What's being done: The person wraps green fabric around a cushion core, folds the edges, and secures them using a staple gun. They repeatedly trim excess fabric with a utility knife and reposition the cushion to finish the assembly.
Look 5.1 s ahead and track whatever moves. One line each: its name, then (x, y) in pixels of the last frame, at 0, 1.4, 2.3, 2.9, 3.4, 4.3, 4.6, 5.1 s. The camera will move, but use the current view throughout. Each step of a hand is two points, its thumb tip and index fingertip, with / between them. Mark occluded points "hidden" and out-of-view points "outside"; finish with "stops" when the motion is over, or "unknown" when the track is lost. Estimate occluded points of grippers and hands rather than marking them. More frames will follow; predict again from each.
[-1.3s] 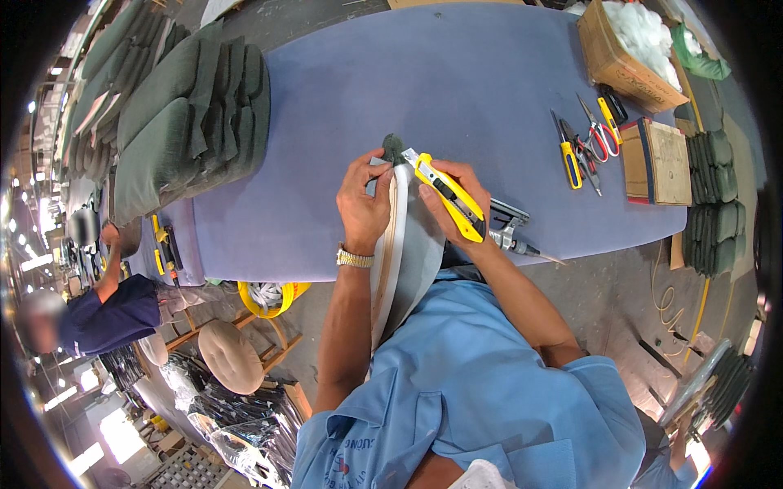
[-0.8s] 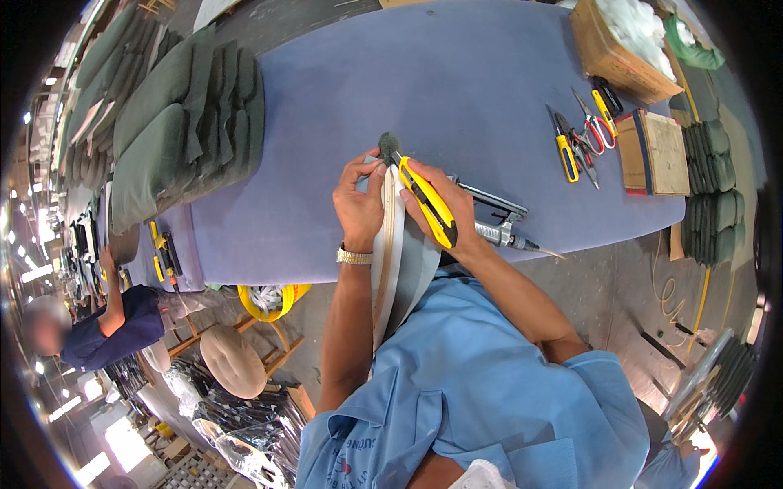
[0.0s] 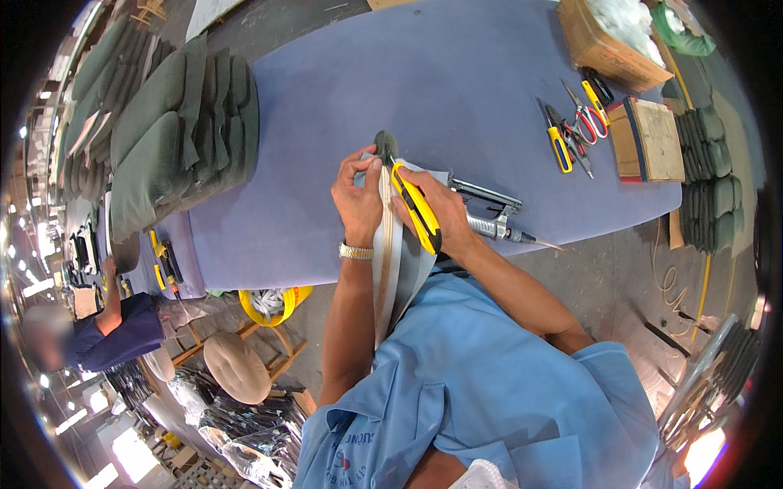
green fabric-covered cushion: (396, 244) (410, 231) (394, 247) (389, 247) (396, 247) stops
yellow utility knife: (416, 208) (459, 183) (412, 207) stops
left hand: (376, 161)/(373, 163) (384, 178)/(383, 169) (378, 162)/(376, 150) (368, 156)/(370, 150) (377, 162)/(377, 153) (382, 162)/(382, 153) (375, 155)/(379, 150) (370, 158)/(377, 155)
right hand: (396, 205)/(403, 174) (461, 175)/(459, 158) (396, 185)/(407, 177) (390, 183)/(403, 172) (395, 185)/(408, 172) stops

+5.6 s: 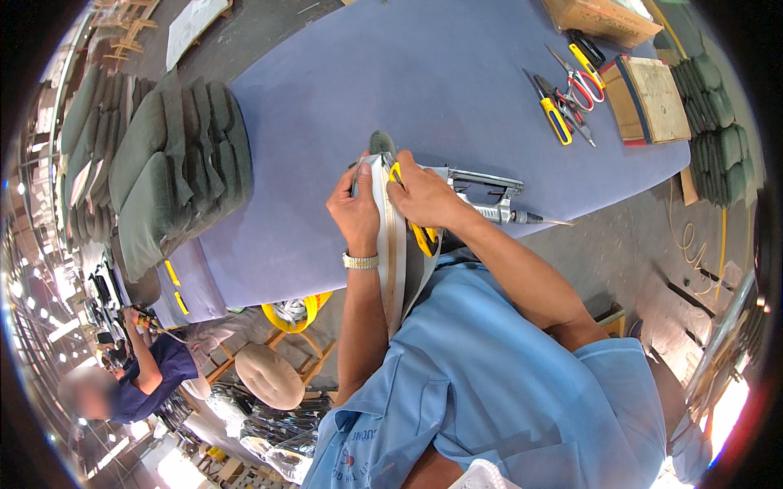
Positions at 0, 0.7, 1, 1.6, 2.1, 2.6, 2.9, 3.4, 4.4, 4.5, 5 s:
green fabric-covered cushion: (399, 241) (398, 237) (404, 227) (402, 242) (416, 244) (398, 247) (401, 240) (400, 223) (323, 202) (345, 211) (348, 211)
yellow utility knife: (411, 208) (418, 212) (493, 179) (502, 147) stops
silver pneumatic staple gun: (485, 200) (485, 200) (485, 200) (485, 200) (485, 200) (485, 200) (493, 196) (490, 158) (484, 164) stops
small gray fabric scrap: hidden hidden hidden (354, 199) (292, 320) hidden hidden hidden hidden hidden hidden
left hand: (364, 165)/(366, 158) (357, 164)/(364, 164) (358, 164)/(363, 164) (347, 226)/(351, 218) (298, 327)/(307, 326) (371, 262)/(354, 238) (388, 255)/(361, 235) (405, 223)/(350, 193) (325, 254)/(326, 247) (356, 260)/(359, 254) (322, 274)/(318, 273)
right hand: (391, 186)/(404, 169) (398, 186)/(410, 171) (473, 157)/(483, 139) (386, 170)/(375, 144) (397, 152)/(386, 133) (433, 156)/(427, 138) (467, 221)/(468, 224) (465, 184)/(466, 178) (441, 157)/(439, 152) (447, 160)/(445, 156) (424, 213)/(422, 208)

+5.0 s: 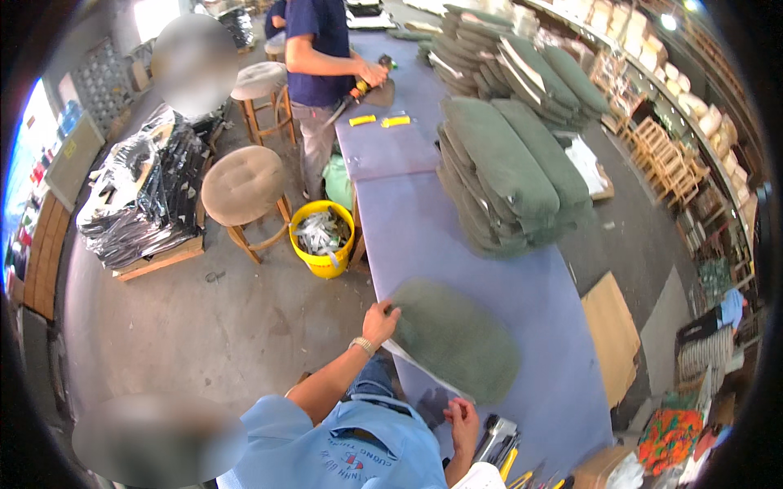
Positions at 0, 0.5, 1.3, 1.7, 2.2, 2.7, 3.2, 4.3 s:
green fabric-covered cushion: (453, 340) (447, 340) (454, 331) (457, 326) (467, 324) (465, 324) (463, 329) (479, 321)
left hand: (393, 307)/(387, 300) (385, 305)/(381, 310) (411, 297)/(393, 314) (418, 296)/(406, 318) (411, 311)/(409, 298) (409, 332)/(425, 321) (410, 337)/(424, 309) (418, 321)/(435, 302)
right hand: (453, 403)/(453, 400) (416, 372)/(403, 375) (420, 338)/(393, 346) (423, 333)/(400, 351) (442, 318)/(425, 337) (439, 319)/(424, 338) (431, 328)/(419, 351) (448, 305)/(434, 326)

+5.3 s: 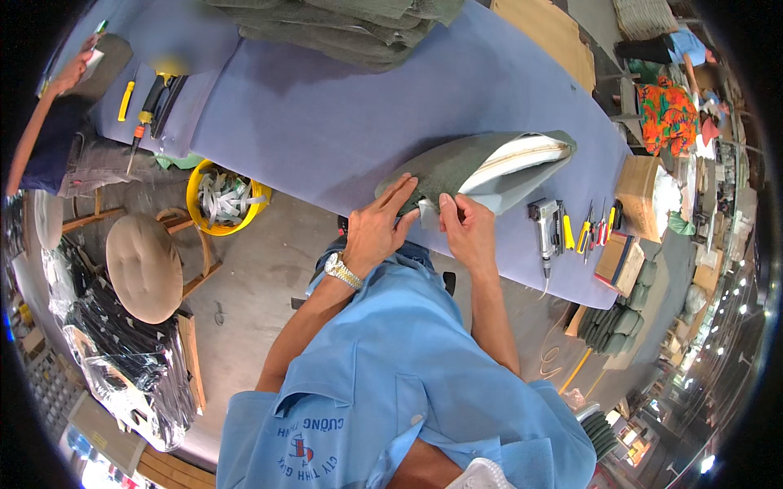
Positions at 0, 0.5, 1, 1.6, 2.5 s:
green fabric-covered cushion: (477, 171) (476, 147) (484, 152) (483, 158) (481, 165)
left hand: (413, 214)/(413, 179) (398, 190)/(401, 163) (418, 185)/(405, 161) (414, 185)/(403, 159) (420, 199)/(406, 165)
right hand: (441, 194)/(444, 221) (421, 176)/(420, 190) (423, 186)/(415, 197) (525, 214)/(540, 205) (532, 230)/(536, 222)

